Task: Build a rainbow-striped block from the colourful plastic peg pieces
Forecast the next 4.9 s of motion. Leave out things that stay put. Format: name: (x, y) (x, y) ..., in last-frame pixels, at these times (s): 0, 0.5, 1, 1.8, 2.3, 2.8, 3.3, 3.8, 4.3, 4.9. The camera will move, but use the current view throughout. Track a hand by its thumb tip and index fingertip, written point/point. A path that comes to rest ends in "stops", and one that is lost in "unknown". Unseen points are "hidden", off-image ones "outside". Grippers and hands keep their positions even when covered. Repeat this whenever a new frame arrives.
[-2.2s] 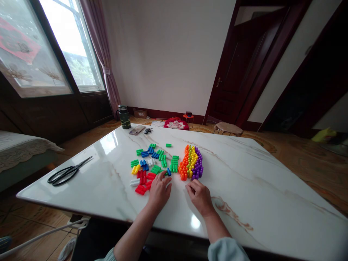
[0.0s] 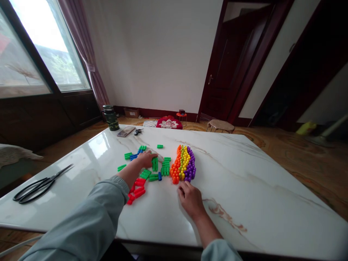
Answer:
green peg piece: (167, 161) (167, 161) (167, 161) (167, 161) (167, 161) (167, 161) (158, 157) (167, 152) (175, 147) (177, 147)
green peg piece: (165, 170) (165, 170) (165, 170) (166, 161) (155, 155) stops
left hand: (149, 165)/(157, 157) (148, 164)/(155, 159) (148, 171)/(156, 162) (168, 168)/(170, 164) (167, 180)/(168, 170) (163, 201)/(168, 188) (159, 160)/(158, 153) (165, 153)/(163, 152) (175, 146)/(174, 147) (169, 145)/(170, 146)
right hand: (181, 188)/(180, 191) (181, 188)/(179, 191) (188, 201)/(179, 198) (196, 207)/(187, 197) (196, 206)/(187, 197) (190, 212)/(183, 195) (173, 220)/(168, 201) (173, 210)/(169, 200) (174, 205)/(171, 201) (173, 217)/(170, 200)

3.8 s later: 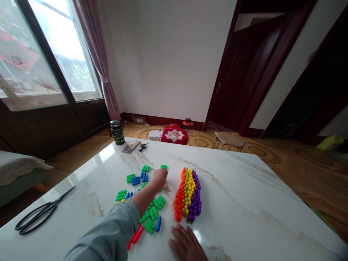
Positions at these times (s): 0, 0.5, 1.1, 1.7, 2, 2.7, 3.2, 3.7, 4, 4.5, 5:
green peg piece: (171, 175) (180, 169) stops
green peg piece: (157, 191) (157, 191) (157, 191) (157, 191) (167, 188) (171, 182) (176, 179) (180, 177) (179, 178) (178, 174) (180, 173)
left hand: (169, 177)/(167, 175) (180, 169)/(178, 168) (173, 168)/(174, 169) (158, 187)/(161, 180) (166, 190)/(164, 179) (167, 185)/(170, 181) (174, 182)/(179, 176) (175, 182)/(178, 170) (177, 183)/(178, 173) (175, 175)/(173, 180) (179, 175)/(177, 177)
right hand: (174, 255)/(170, 241) (175, 249)/(172, 241) outside/(171, 242) outside/(170, 243) stops

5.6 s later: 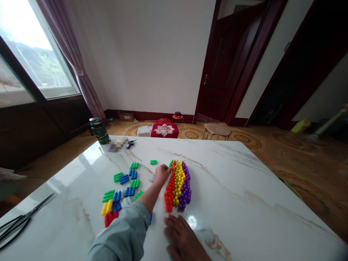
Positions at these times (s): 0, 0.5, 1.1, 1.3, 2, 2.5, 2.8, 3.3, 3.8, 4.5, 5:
green peg piece: (151, 197) (151, 197) (153, 197) (154, 195) (159, 184) (162, 180) (165, 177) (169, 174) stops
left hand: (171, 168)/(169, 171) (147, 176)/(148, 176) (152, 203)/(155, 198) (156, 199)/(156, 198) (161, 187)/(160, 180) (161, 186)/(161, 182) (165, 183)/(164, 178) (165, 182)/(167, 176) (167, 179)/(168, 176) (120, 180)/(127, 173) (117, 182)/(119, 172)

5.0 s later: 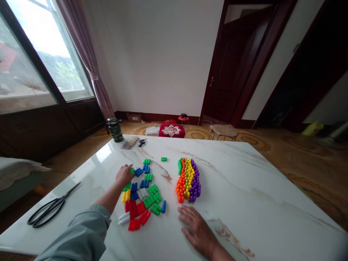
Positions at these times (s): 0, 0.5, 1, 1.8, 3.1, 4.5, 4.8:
green peg piece: (132, 171) (150, 169) (162, 175) (171, 222) (168, 201) (173, 178) (177, 177)
blue peg piece: (139, 172) (159, 167) (167, 168) (181, 222) (154, 172) stops
left hand: (133, 175)/(134, 167) (153, 169)/(151, 167) (161, 176)/(160, 175) (173, 224)/(174, 217) (168, 200)/(166, 200) (172, 183)/(173, 181) (172, 182)/(175, 178)
right hand: (185, 230)/(177, 219) (184, 231)/(177, 220) (184, 230)/(178, 220) (183, 222)/(182, 215) (187, 231)/(182, 229) (186, 230)/(184, 232) (186, 228)/(184, 231)

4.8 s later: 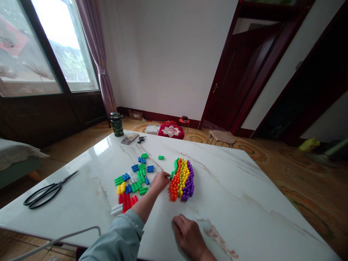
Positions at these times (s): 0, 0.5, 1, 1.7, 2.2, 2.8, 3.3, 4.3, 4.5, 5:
green peg piece: (142, 173) (142, 173) (142, 173) (144, 170) (145, 167) (162, 182) (164, 187) (170, 183) stops
left hand: (167, 180)/(170, 177) (168, 180)/(171, 176) (160, 182)/(164, 180) (143, 178)/(147, 175) (141, 172)/(146, 166) (159, 185)/(164, 180) (161, 190)/(168, 181) (166, 191)/(170, 181) (167, 190)/(171, 184) (166, 191)/(170, 189)

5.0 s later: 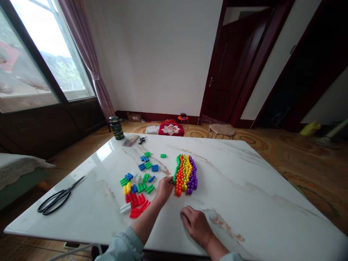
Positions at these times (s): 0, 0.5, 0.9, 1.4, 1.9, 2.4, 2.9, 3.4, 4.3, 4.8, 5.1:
green peg piece: (144, 186) (144, 187) (150, 183) (149, 175) (168, 185) (170, 188) (175, 188) stops
green two-peg piece: (150, 188) (150, 188) (150, 188) (150, 188) (150, 188) (150, 188) (150, 188) (150, 188) (155, 186) (174, 200) (177, 197)
left hand: (171, 186)/(175, 184) (146, 189)/(145, 182) (148, 188)/(151, 180) (148, 177)/(150, 174) (167, 188)/(166, 185) (169, 193)/(170, 183) (172, 195)/(176, 181) (162, 192)/(165, 182) (154, 190)/(157, 185) (174, 205)/(174, 198) (175, 201)/(175, 199)

